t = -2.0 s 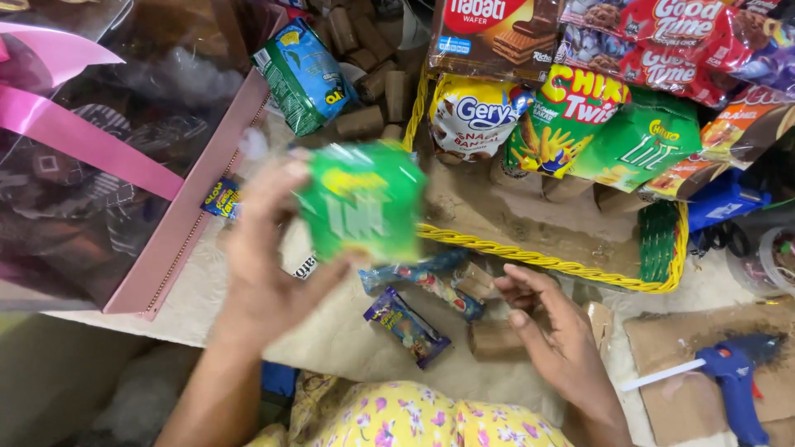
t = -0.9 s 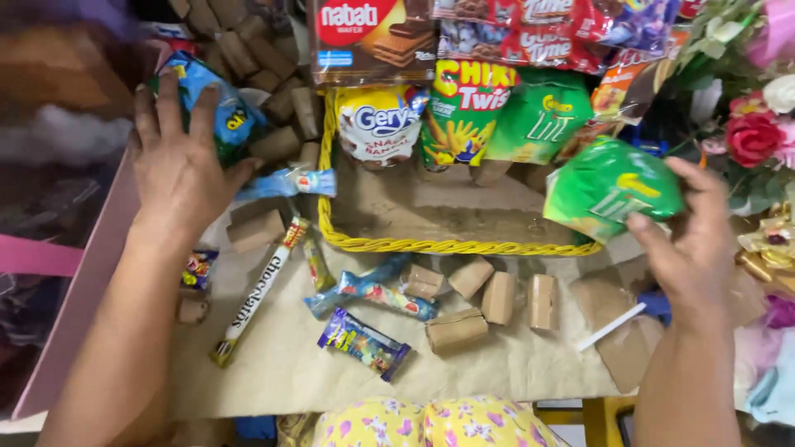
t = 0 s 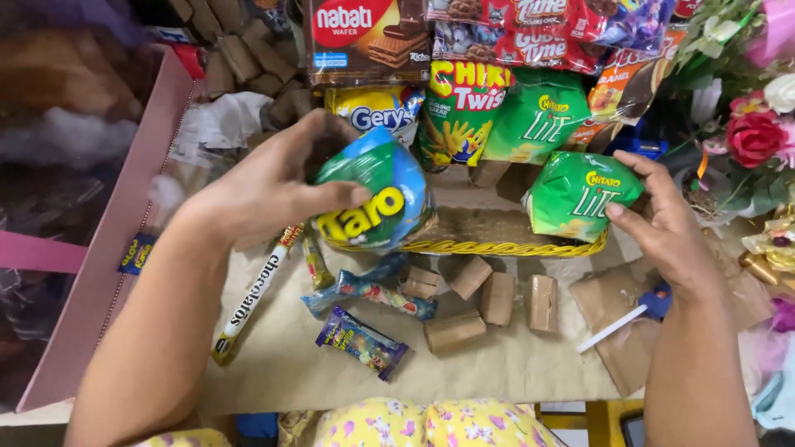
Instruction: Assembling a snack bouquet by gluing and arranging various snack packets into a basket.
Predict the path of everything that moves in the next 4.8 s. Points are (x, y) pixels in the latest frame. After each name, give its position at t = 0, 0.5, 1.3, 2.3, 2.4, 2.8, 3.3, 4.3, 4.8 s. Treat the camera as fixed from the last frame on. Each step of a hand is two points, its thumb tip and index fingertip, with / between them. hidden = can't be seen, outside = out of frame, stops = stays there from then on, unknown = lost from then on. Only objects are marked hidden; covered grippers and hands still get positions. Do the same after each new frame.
green Chitato Lite chip bag: (581, 196) (581, 198) (598, 194) (417, 270) (417, 271) (380, 276) (252, 225) (267, 196) (267, 196)
green and blue Taro snack bag: (370, 195) (374, 188) (355, 172) (132, 143) (159, 144) (137, 114) (141, 106) (177, 106) (185, 116)
long light blue snack stick packet: (255, 186) (255, 186) (255, 186) (255, 186) (255, 186) (248, 150) (183, 116) (274, 120) (274, 120)
thin yellow snack stick packet: (316, 261) (316, 261) (316, 261) (316, 261) (316, 261) (296, 228) (246, 142) hidden hidden
left hand: (364, 194)/(359, 147) (369, 161)/(366, 137) (362, 215)/(337, 127) (249, 189)/(203, 133) (287, 206)/(269, 143) (240, 161)/(238, 140) (233, 142)/(175, 116) (244, 131)/(248, 102) (291, 182)/(282, 170)
right hand: (610, 206)/(619, 156) (609, 207)/(618, 158) (629, 213)/(647, 153) (448, 290)/(452, 219) (449, 290)/(453, 221) (411, 281)/(408, 219) (261, 210)/(279, 170) (454, 290)/(439, 246) (494, 293)/(490, 265)

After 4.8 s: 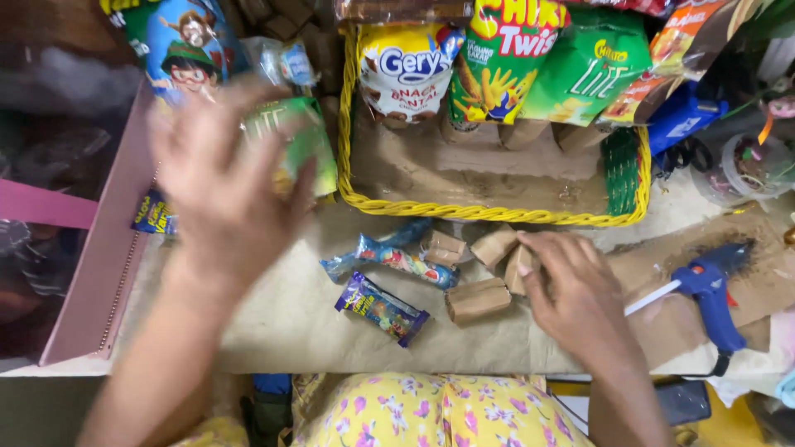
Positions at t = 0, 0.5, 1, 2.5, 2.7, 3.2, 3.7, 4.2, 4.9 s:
brown cardboard roll: (494, 246) (494, 246) (494, 246) (398, 163) (397, 179) stops
brown cardboard roll: (570, 278) (570, 278) (570, 278) (570, 278) (570, 278) (573, 274) (595, 175) (586, 176) (598, 287)
left hand: (312, 135)/(303, 120) (292, 318)/(263, 300) (253, 346)/(200, 305) (276, 315)/(245, 280) (275, 317)/(246, 281) (308, 303)/(289, 268) (299, 292)/(283, 259) (299, 289)/(287, 259) (354, 288)/(336, 263)
right hand: (523, 265)/(519, 235) (537, 273)/(532, 241) (524, 253)/(530, 231) (390, 185)/(399, 151) (456, 190)/(451, 132) (559, 280)/(579, 273) (588, 189)/(609, 150) (569, 191)/(597, 159) (579, 283)/(596, 266)

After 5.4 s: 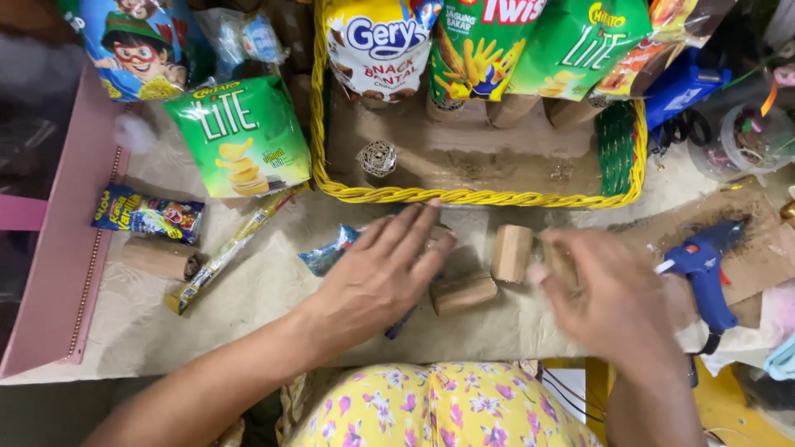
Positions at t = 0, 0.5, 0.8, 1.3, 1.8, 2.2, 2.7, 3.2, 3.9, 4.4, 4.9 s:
green and blue Taro snack bag: (139, 47) (139, 47) (139, 47) (139, 47) (139, 47) (139, 47) (139, 47) outside (130, 49) (122, 48) (122, 48)
short brown cardboard roll: (439, 236) (454, 236) (461, 225) (493, 221) (618, 145) (558, 147) (561, 144) (554, 147) stops
long light blue snack stick packet: (251, 40) (251, 40) (251, 40) (251, 40) (251, 40) (251, 40) (251, 40) (226, 87) (189, 155) (188, 118) (188, 118)
left hand: (426, 265)/(447, 238) (436, 248)/(457, 233) (444, 246)/(462, 220) (469, 257)/(470, 204) (405, 260)/(411, 247) (356, 263)/(393, 231) (309, 163)/(292, 168) (273, 101)/outside (188, 107)/(123, 29) outside/(129, 18) (230, 22)/(237, 6)
right hand: (537, 269)/(546, 237) (493, 267)/(484, 242) (472, 265)/(463, 213) (510, 242)/(506, 202) (623, 156)/(637, 128) (544, 158)/(567, 127) (569, 158)/(590, 123) (582, 183)/(591, 144) (581, 192)/(584, 155) (573, 187)/(577, 149) (573, 187)/(577, 148)

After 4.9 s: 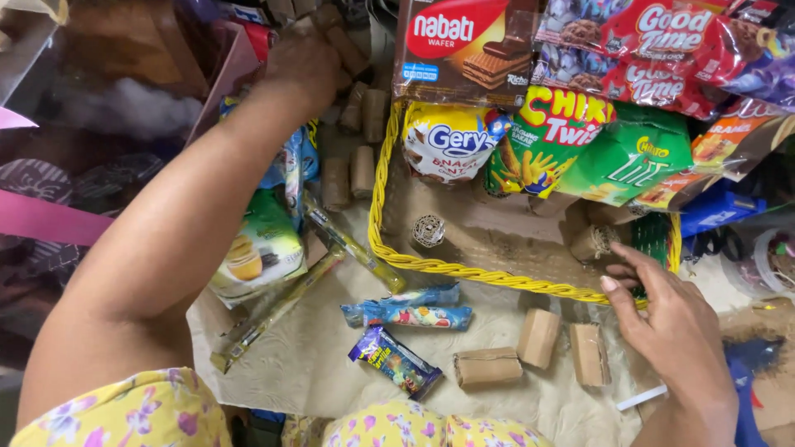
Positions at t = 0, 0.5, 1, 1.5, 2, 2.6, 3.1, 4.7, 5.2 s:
brown cardboard roll: hidden hidden hidden hidden hidden hidden (362, 111) (506, 234) (494, 234)
right hand: (609, 282)/(615, 245) (611, 282)/(612, 245) (606, 285)/(608, 248) (606, 284)/(605, 250) (605, 281)/(606, 246) (605, 279)/(606, 245) (618, 292)/(618, 254) (501, 250)/(494, 217) (489, 244)/(483, 208)

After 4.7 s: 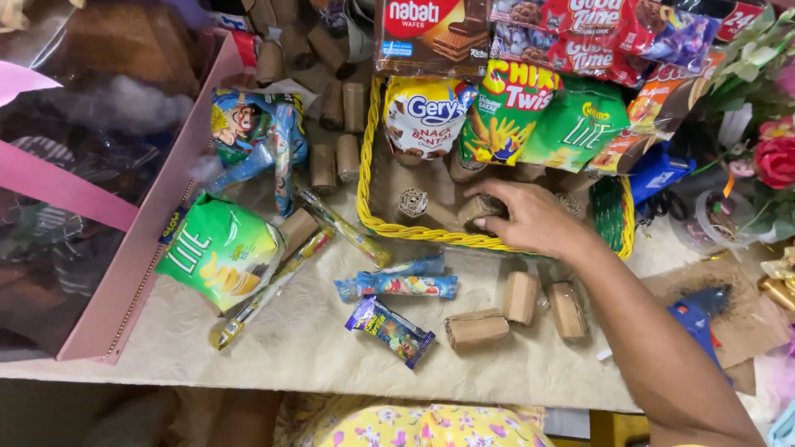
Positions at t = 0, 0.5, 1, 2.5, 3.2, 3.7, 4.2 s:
green and blue Taro snack bag: (255, 127) (255, 127) (255, 127) (255, 127) (255, 127) (264, 124) (278, 87)
long light blue snack stick packet: (282, 161) (282, 161) (282, 161) (282, 161) (282, 161) (282, 161) (291, 145)
right hand: (476, 220)/(467, 192) (465, 212)/(457, 185) (477, 205)/(476, 184) (577, 224)/(589, 203) (592, 249)/(593, 206) (574, 279)/(572, 236) (576, 285)/(573, 238)

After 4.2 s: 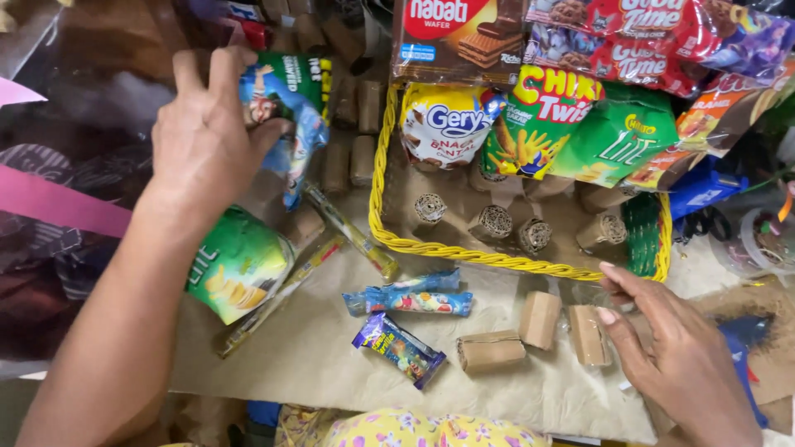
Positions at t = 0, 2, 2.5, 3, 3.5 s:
green and blue Taro snack bag: (283, 99) (523, 96) (455, 190) (447, 184) (449, 187)
long light blue snack stick packet: (299, 155) (277, 140) stops
left hand: (282, 125)/(246, 63) (331, 167)/(295, 73) (410, 251)/(391, 146) (438, 245)/(408, 158) (440, 259)/(405, 156)
right hand: (605, 318)/(604, 265) (558, 92)/(567, 23) (464, 196)/(437, 114) (485, 187)/(479, 110) (463, 210)/(466, 136)

